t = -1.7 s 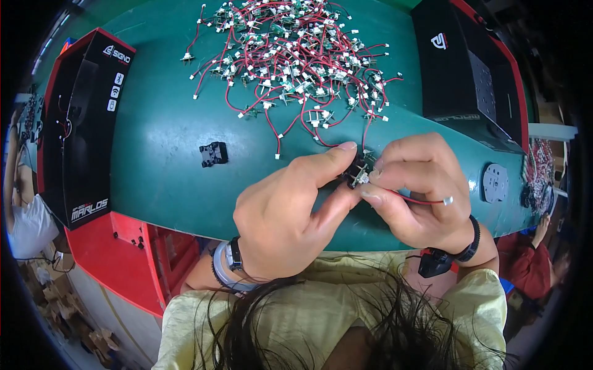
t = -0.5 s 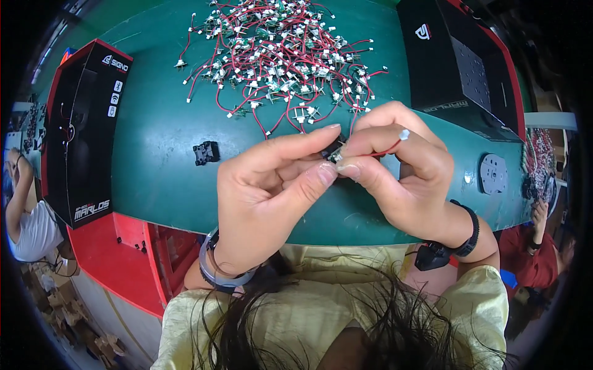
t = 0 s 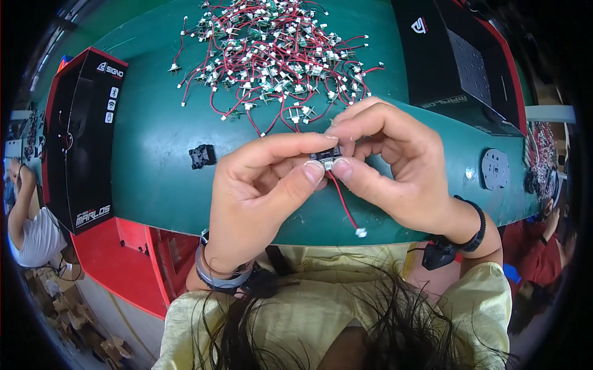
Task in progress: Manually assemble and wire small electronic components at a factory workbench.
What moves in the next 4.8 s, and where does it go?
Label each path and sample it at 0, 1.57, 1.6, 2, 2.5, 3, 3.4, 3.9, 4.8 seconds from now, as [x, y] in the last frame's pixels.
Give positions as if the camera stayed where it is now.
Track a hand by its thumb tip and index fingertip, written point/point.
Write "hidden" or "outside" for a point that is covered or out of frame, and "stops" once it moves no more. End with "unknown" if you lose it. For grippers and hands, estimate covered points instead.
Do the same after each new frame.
black plastic housing: [325, 154] [328, 156] [329, 154] [338, 143] [325, 153] [325, 155] [324, 149] [325, 158] [333, 185]
small circuit board with red wire: [328, 164] [329, 165] [330, 164] [338, 154] [327, 161] [333, 161] [327, 161] [332, 151] [330, 173]
left hand: [314, 168]/[323, 134] [320, 165]/[321, 143] [320, 165]/[322, 143] [327, 168]/[327, 141] [324, 166]/[307, 130] [329, 167]/[319, 145] [319, 160]/[302, 139] [325, 180]/[309, 147] [340, 202]/[300, 169]
right hand: [343, 166]/[336, 136] [341, 170]/[346, 153] [340, 170]/[347, 151] [343, 162]/[353, 142] [341, 168]/[350, 114] [348, 156]/[354, 122] [343, 166]/[342, 129] [345, 161]/[339, 144] [348, 197]/[364, 95]

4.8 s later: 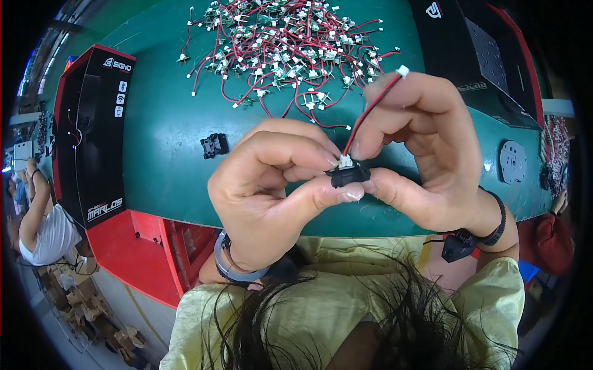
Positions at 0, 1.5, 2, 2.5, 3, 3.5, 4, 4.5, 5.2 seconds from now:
black plastic housing: [214, 145] [214, 145] [221, 142] [201, 173] [245, 150] [308, 139] [322, 138] [319, 139] [327, 156]
small circuit board with red wire: hidden hidden [368, 135] [370, 132] [367, 153] [339, 135] [336, 133] [330, 135] [336, 147]
left hand: [356, 193]/[314, 159] [107, 210]/[94, 213] [222, 160]/[203, 152] [204, 179]/[190, 167] [256, 160]/[247, 115] [326, 161]/[301, 109] [334, 163]/[312, 111] [333, 157]/[312, 116] [335, 178]/[315, 134]
right hand: [365, 188]/[380, 79] [359, 178]/[348, 171] [406, 130]/[403, 119] [376, 135]/[375, 118] [376, 146]/[366, 125] [356, 138]/[345, 117] [349, 146]/[346, 128] [348, 144]/[342, 131] [346, 162]/[342, 138]

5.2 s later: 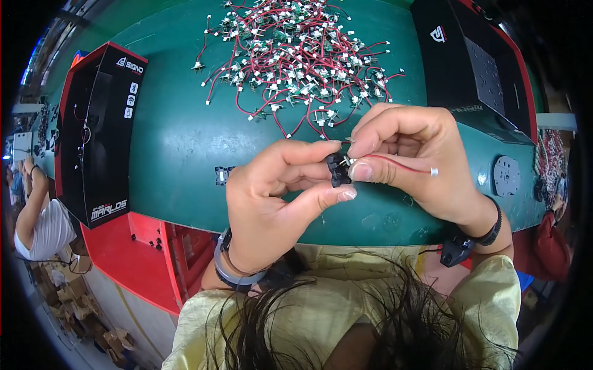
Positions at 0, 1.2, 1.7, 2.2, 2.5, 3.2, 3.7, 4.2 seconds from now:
black plastic housing: [338, 169] [333, 147] [335, 147] [326, 147] [325, 148] [332, 154] [332, 153] [326, 150]
small circuit board with red wire: [349, 162] [336, 161] [339, 160] [328, 159] [328, 160] [332, 164] [333, 163] [327, 161]
left hand: [344, 190]/[328, 148] [326, 170]/[328, 136] [326, 164]/[329, 134] [319, 163]/[319, 142] [315, 158]/[318, 139] [326, 161]/[322, 145] [325, 163]/[320, 146] [319, 156]/[318, 140]
right hand: [356, 176]/[354, 154] [345, 168]/[338, 130] [349, 168]/[348, 140] [339, 173]/[340, 143] [347, 168]/[340, 141] [349, 167]/[355, 149] [347, 171]/[352, 151] [342, 176]/[346, 146]

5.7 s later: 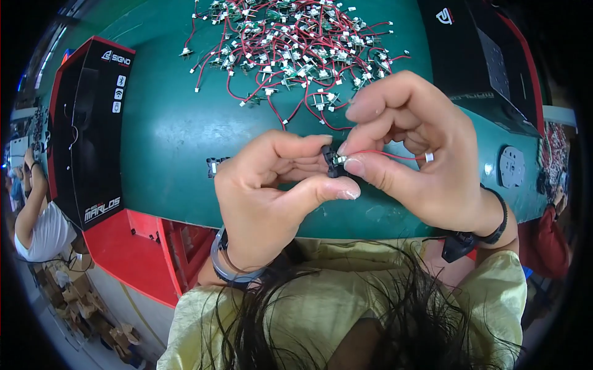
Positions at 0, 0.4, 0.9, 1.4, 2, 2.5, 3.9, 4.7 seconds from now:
black plastic housing: [332, 161] [323, 148] [321, 165] [336, 245] [306, 210] [70, 205] hidden hidden
small circuit board with red wire: [340, 160] [330, 150] [321, 155] [335, 234] [304, 199] hidden hidden hidden
left hand: [343, 177]/[320, 141] [339, 173]/[315, 134] [333, 185]/[305, 146] [346, 253]/[311, 225] [317, 216]/[278, 203] [88, 205]/[62, 203] [193, 206]/[192, 204] [139, 224]/[133, 225]
right hand: [355, 164]/[356, 112] [377, 160]/[361, 66] [355, 187]/[344, 92] [349, 235]/[346, 200] [355, 176]/[333, 132] [348, 166]/[334, 155] [335, 130]/[333, 128] [430, 131]/[428, 105]

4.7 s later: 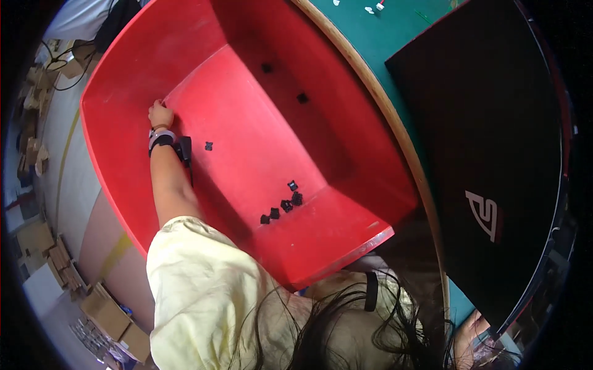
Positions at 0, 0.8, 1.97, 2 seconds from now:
left hand: [165, 106]/[156, 98] [284, 88]/[278, 76] [246, 163]/[243, 155] [255, 172]/[253, 162]
right hand: [477, 309]/[486, 299] [480, 307]/[481, 302] [480, 297]/[480, 296] [480, 297]/[480, 295]

